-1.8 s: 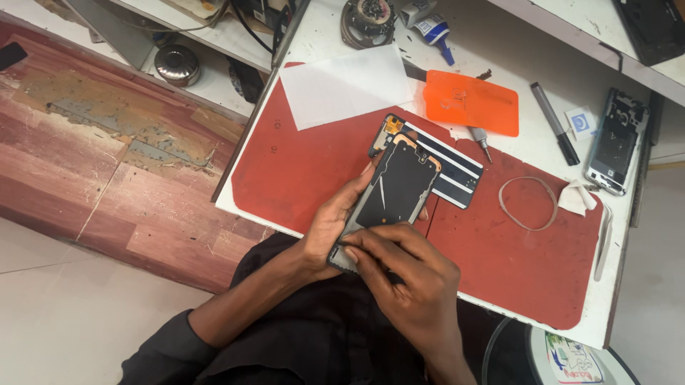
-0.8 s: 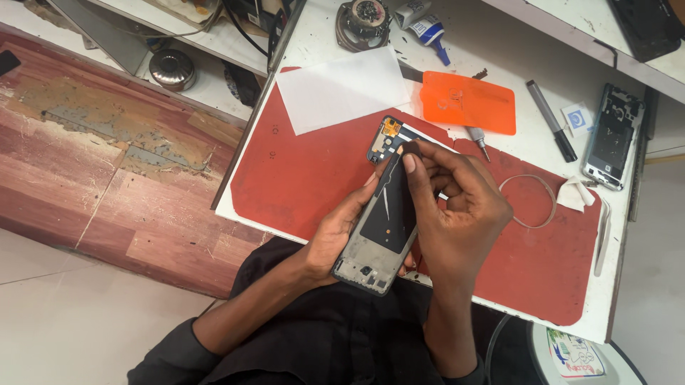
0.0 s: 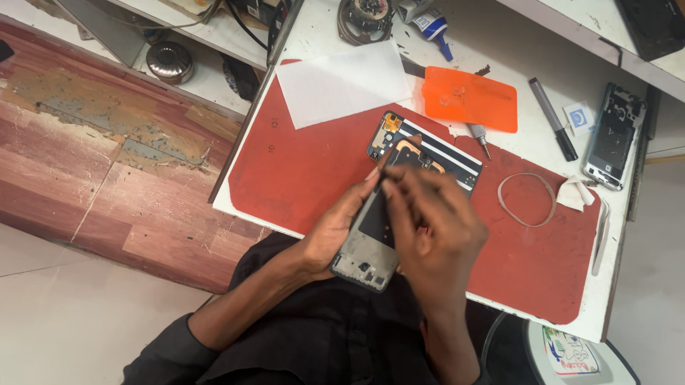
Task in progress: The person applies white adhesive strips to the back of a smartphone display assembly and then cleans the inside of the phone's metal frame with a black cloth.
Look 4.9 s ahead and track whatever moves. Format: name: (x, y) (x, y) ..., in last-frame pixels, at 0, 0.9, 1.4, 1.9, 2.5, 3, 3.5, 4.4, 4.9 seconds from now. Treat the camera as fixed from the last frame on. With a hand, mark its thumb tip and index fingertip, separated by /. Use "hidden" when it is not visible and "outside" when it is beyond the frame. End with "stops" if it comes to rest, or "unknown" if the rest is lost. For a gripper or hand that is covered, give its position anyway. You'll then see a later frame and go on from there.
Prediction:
small black cloth: (383, 175) (416, 141) (414, 144) (384, 174) (422, 158) (415, 144) (413, 145) (416, 160) (408, 153)
left hand: (363, 181)/(396, 173) (364, 178)/(401, 156) (364, 180)/(396, 154) (365, 172)/(406, 180) (367, 171)/(401, 147) (367, 176)/(397, 149) stops
right hand: (390, 185)/(397, 166) (419, 155)/(431, 137) (415, 155)/(426, 139) (389, 187)/(395, 168) (424, 170)/(439, 149) (416, 157)/(430, 137) (415, 157)/(428, 140) (420, 168)/(432, 151) (412, 164)/(422, 146)

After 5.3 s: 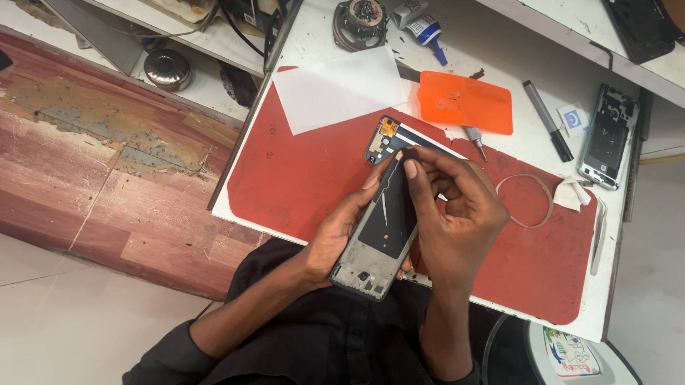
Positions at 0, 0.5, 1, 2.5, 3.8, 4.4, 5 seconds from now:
phone metal frame: (384, 226) (386, 229) (391, 227) (380, 214) (428, 214) (427, 227) (424, 229)
small black cloth: (409, 154) (397, 172) (376, 232) hidden (497, 202) (391, 191) (381, 195)
left hand: (365, 182)/(392, 153) (368, 192)/(410, 194) (366, 186)/(396, 169) (361, 180)/(391, 156) (423, 256)/(409, 175) (425, 262)/(416, 193) (423, 263)/(404, 198)
right hand: (412, 167)/(424, 149) (402, 184)/(411, 168) (383, 241)/(390, 225) (347, 278)/(342, 267) (488, 207)/(496, 206) (395, 204)/(405, 185) (388, 209)/(397, 192)

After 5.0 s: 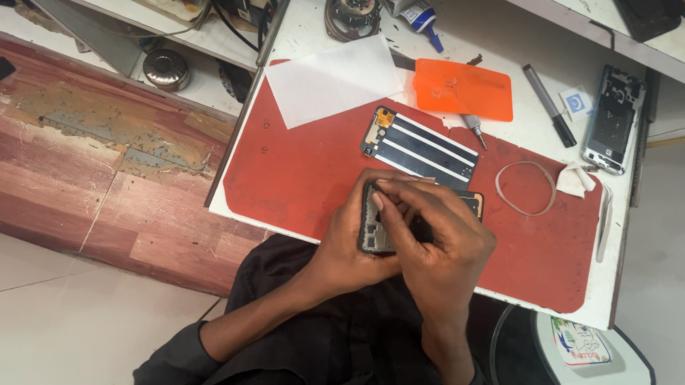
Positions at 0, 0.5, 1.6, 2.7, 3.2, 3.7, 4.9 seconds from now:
phone metal frame: (420, 219) (418, 223) (414, 230) (413, 232) (413, 234) (411, 234) (408, 235)
small black cloth: (374, 187) (362, 233) (365, 219) (372, 205) (384, 201) (380, 200) (361, 262)
left hand: (420, 254)/(399, 189) (413, 263)/(405, 191) (409, 272)/(399, 202) (415, 269)/(396, 202) (413, 270)/(394, 207) (415, 270)/(394, 208) (410, 275)/(396, 207)
right hand: (381, 201)/(389, 183) (377, 235)/(374, 215) (375, 229)/(375, 208) (379, 215)/(385, 198) (390, 213)/(399, 193) (386, 214)/(395, 197) (374, 260)/(371, 245)

